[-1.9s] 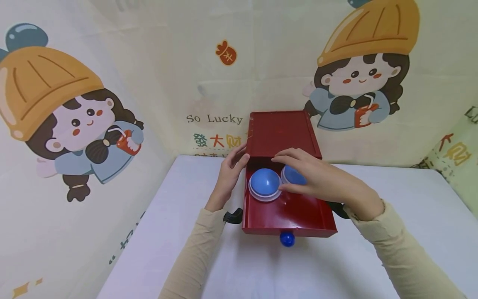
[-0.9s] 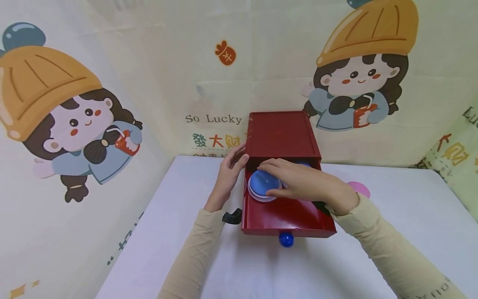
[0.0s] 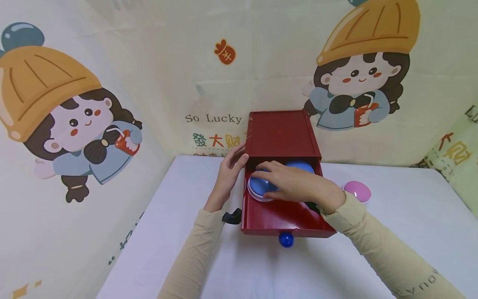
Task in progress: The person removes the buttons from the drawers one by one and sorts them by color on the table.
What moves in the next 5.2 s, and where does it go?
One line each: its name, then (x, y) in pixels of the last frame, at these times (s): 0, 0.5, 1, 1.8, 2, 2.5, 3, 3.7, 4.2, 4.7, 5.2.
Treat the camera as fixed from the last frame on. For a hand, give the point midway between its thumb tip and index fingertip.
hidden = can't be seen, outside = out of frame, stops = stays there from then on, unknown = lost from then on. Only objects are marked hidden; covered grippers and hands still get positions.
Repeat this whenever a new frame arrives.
blue button with white base: (264, 185) (264, 185) (264, 186) (267, 183) (269, 183) (277, 181) (284, 183) (302, 181) (314, 180) (329, 180) (344, 181)
right hand: (258, 190) (258, 191) (258, 191) (262, 188) (263, 189) (272, 188) (282, 190) (303, 189) (314, 186) (330, 186) (344, 186)

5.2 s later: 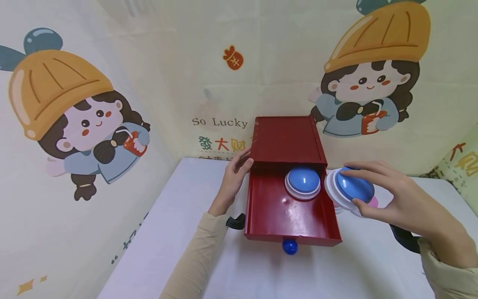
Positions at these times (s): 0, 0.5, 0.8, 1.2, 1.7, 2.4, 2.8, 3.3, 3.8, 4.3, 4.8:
blue button with white base: (350, 189) (357, 196) (356, 201) (354, 210) (352, 216) (346, 230) (345, 234) (344, 233) (345, 232) (344, 227) (344, 227)
right hand: (350, 193) (355, 201) (355, 204) (352, 213) (347, 219) (342, 228) (340, 231) (338, 232) (337, 232) (341, 228) (343, 219)

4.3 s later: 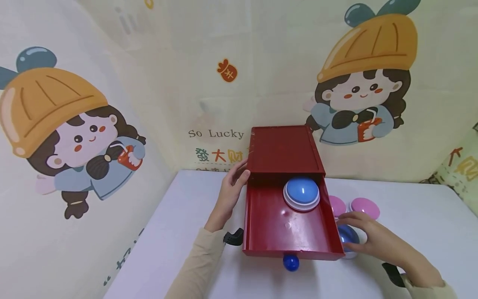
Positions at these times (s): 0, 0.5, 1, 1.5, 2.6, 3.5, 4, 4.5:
right hand: (343, 239) (344, 229) (345, 218) (345, 208) (322, 199) (304, 199) (299, 199) (298, 198)

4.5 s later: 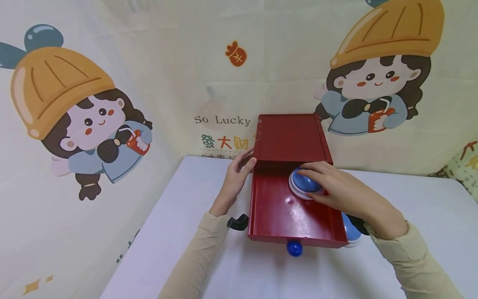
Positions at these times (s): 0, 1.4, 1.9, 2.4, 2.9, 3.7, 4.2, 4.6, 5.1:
blue button with white base: (307, 183) (306, 183) (306, 185) (306, 184) (310, 183) (315, 179) (319, 176) (329, 174) (338, 176)
right hand: (306, 189) (298, 187) (298, 190) (300, 192) (304, 191) (312, 189) (316, 187) (325, 187) (336, 186)

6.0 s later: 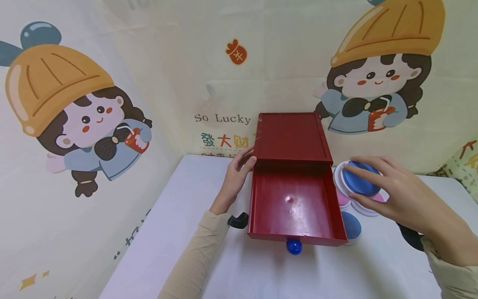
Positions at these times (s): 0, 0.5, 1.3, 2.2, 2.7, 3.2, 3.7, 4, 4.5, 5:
blue button with white base: (358, 180) (367, 187) (379, 200) (391, 212) (393, 219) (393, 226) (389, 231) (388, 233) (386, 233) (383, 233)
right hand: (352, 188) (360, 195) (370, 205) (382, 216) (384, 225) (382, 231) (378, 234) (377, 235) (374, 236) (372, 235)

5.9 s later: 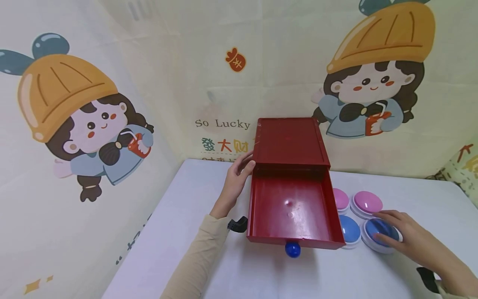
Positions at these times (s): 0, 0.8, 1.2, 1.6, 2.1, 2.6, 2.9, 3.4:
right hand: (375, 231) (373, 228) (373, 228) (369, 231) (369, 231) (366, 235) (364, 241) (359, 252)

